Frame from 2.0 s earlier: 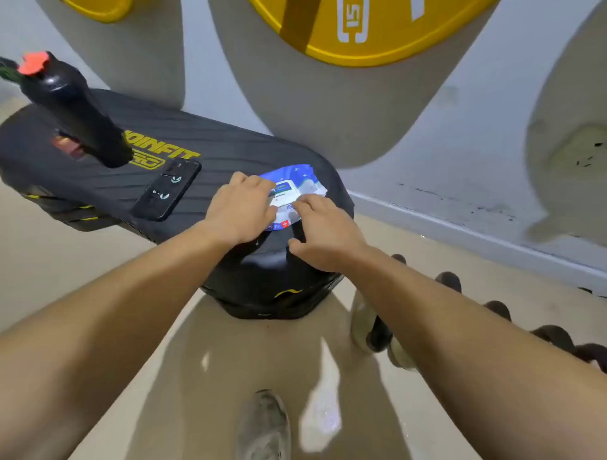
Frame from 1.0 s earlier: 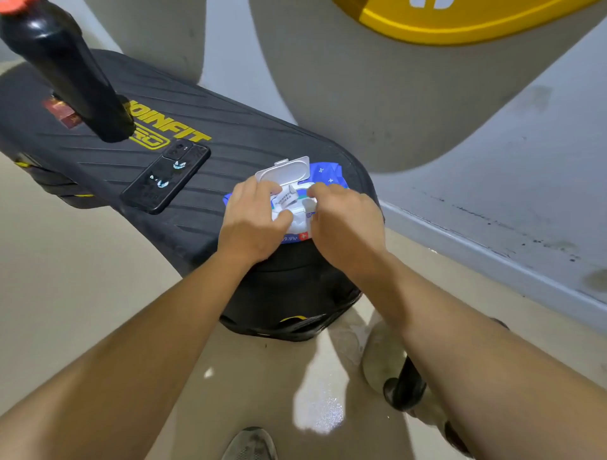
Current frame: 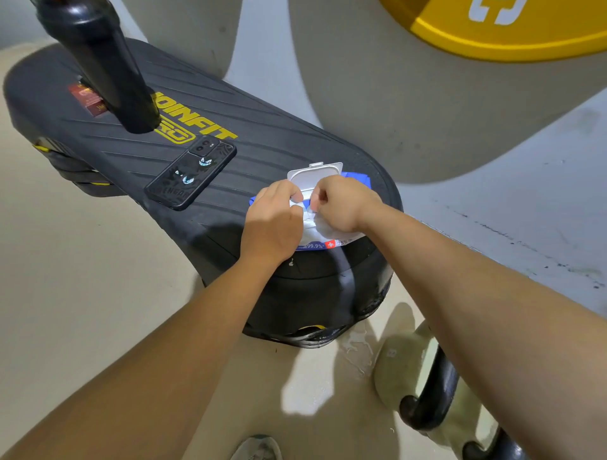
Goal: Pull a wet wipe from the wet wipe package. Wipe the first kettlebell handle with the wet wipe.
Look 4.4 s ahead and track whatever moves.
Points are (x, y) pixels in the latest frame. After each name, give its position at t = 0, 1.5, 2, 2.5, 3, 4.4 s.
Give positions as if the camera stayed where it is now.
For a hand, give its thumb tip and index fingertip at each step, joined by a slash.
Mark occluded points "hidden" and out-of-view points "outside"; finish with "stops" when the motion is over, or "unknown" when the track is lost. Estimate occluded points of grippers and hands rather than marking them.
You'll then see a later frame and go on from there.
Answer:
blue wet wipe package: (309, 212) (313, 210) (323, 210) (314, 205) stops
white wet wipe: hidden (390, 253) (455, 259) outside hidden (510, 329)
left hand: (287, 207)/(296, 206) (309, 212)/(312, 182) (321, 216)/(320, 212) unknown
right hand: (324, 206)/(318, 213) (347, 218)/(329, 227) (427, 208)/(409, 214) unknown

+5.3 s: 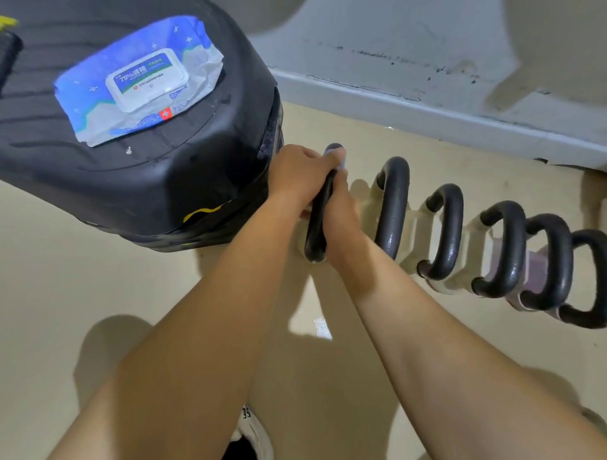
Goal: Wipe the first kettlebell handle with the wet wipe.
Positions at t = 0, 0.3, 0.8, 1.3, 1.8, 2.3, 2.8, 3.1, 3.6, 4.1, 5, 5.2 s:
white wet wipe: (337, 156) (332, 174) (329, 224) (314, 260) (326, 221) (329, 164) (332, 153) (327, 153) (333, 141) (330, 163) (335, 148) (333, 147)
left hand: (340, 150)/(326, 175) (334, 170)/(324, 181) (312, 243)/(323, 247) (302, 240)/(312, 237) (306, 228)/(312, 212) (329, 160)/(321, 191) (322, 141)/(318, 159) (317, 164)/(321, 168) (328, 145)/(331, 161) (314, 161)/(329, 175) (327, 115)/(323, 144) (314, 128)/(319, 146)
right hand: (339, 169)/(302, 189) (336, 195)/(308, 208) (330, 235)/(323, 219) (322, 257)/(302, 240) (322, 230)/(319, 226) (338, 157)/(317, 180) (341, 154)/(336, 167) (329, 161)/(336, 142) (340, 147)/(323, 165) (330, 162)/(313, 172) (362, 108)/(335, 147) (357, 118)/(326, 146)

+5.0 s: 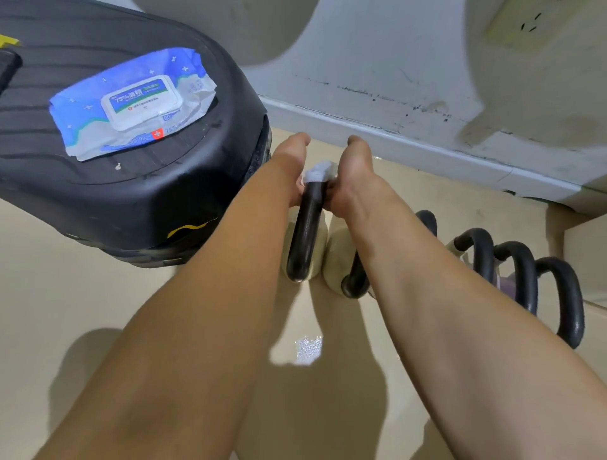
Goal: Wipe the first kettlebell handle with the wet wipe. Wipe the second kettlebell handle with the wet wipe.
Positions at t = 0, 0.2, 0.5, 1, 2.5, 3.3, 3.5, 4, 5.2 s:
white wet wipe: (319, 173) (317, 171) (315, 198) (328, 250) (368, 233) (374, 230) (378, 231) (378, 230) (373, 261)
left hand: (311, 142)/(308, 169) (300, 154)/(304, 170) (298, 182)/(300, 207) (311, 240)/(305, 253) (363, 247)/(355, 234) (351, 228)/(348, 239) (370, 215)/(378, 243) (382, 223)/(363, 226) (362, 272)/(375, 289)
right hand: (343, 138)/(318, 172) (339, 147)/(310, 171) (336, 198)/(308, 208) (337, 272)/(336, 272) (382, 223)/(369, 236) (384, 243)/(375, 244) (385, 241)/(373, 237) (387, 241)/(382, 233) (362, 294)/(374, 258)

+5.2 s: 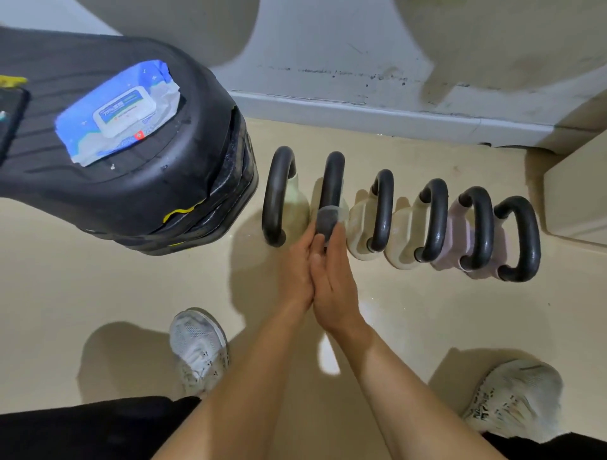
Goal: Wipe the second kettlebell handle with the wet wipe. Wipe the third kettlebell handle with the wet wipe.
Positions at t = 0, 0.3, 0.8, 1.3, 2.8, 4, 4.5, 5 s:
white wet wipe: (329, 216) (327, 235) (334, 195) (346, 141) (344, 243) (386, 194) stops
left hand: (320, 227)/(334, 240) (323, 250)/(327, 250) (332, 203)/(333, 229) (343, 151)/(337, 172) (332, 233)/(334, 242) (379, 196)/(375, 194) (378, 199)/(384, 207) (376, 191)/(376, 188)
right hand: (320, 243)/(333, 215) (309, 267)/(333, 233) (317, 219)/(332, 192) (350, 135)/(324, 154) (363, 272)/(366, 228) (410, 199)/(391, 202) (391, 186)/(372, 201) (397, 219)/(393, 220)

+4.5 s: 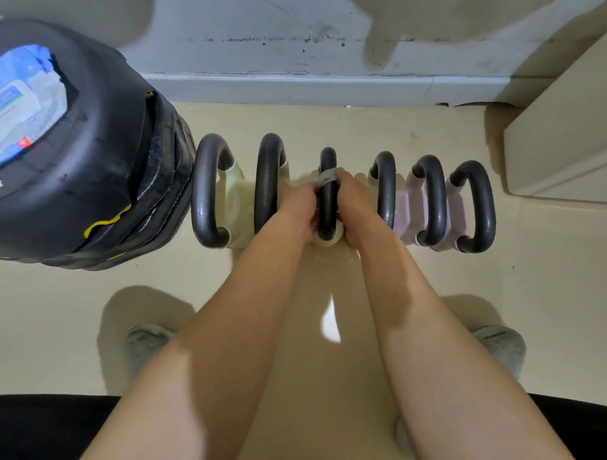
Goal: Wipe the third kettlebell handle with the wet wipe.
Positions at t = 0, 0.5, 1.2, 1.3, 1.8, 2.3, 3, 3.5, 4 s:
white wet wipe: (327, 176) (323, 181) (331, 186) (326, 181) (330, 162) (329, 178) (328, 201) (326, 248) (326, 232)
left hand: (322, 183)/(330, 191) (313, 175)/(316, 172) (319, 181)/(328, 178) (316, 176)/(323, 172) (332, 169)/(339, 170) (307, 109)/(342, 153) (318, 197)/(344, 211) (312, 227)/(344, 231) (302, 220)/(336, 221)
right hand: (331, 167)/(314, 186) (342, 203)/(335, 205) (351, 188)/(337, 167) (340, 186)/(328, 177) (337, 179)/(330, 164) (369, 141)/(331, 151) (358, 221)/(327, 205) (335, 256)/(323, 232) (341, 234)/(312, 234)

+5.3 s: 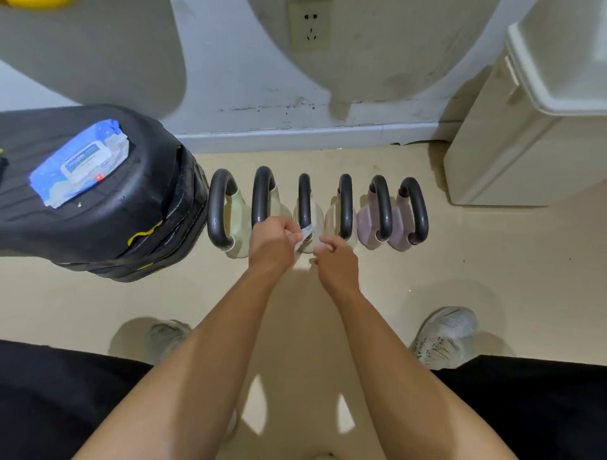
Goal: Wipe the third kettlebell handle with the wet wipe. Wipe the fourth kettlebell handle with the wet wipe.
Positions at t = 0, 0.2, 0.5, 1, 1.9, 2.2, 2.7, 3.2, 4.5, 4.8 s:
white wet wipe: (304, 236) (303, 235) (301, 238) (317, 198) (354, 200) (346, 201) (346, 202) (345, 202) (342, 193) hidden
left hand: (294, 234)/(299, 237) (292, 232)/(296, 234) (293, 233)/(293, 229) (271, 213)/(276, 205) (332, 198)/(334, 205) (334, 186)/(341, 206) (337, 197)/(346, 207) (331, 205)/(336, 202) (338, 193)/(343, 180) (341, 197)/(351, 180)
right hand: (323, 251)/(314, 239) (327, 233)/(321, 221) (304, 244)/(293, 236) (326, 199)/(330, 198) (370, 198)/(367, 196) (354, 191)/(341, 200) (360, 183)/(338, 199) (360, 199)/(344, 203) (350, 193)/(345, 191) (355, 197)/(340, 183)

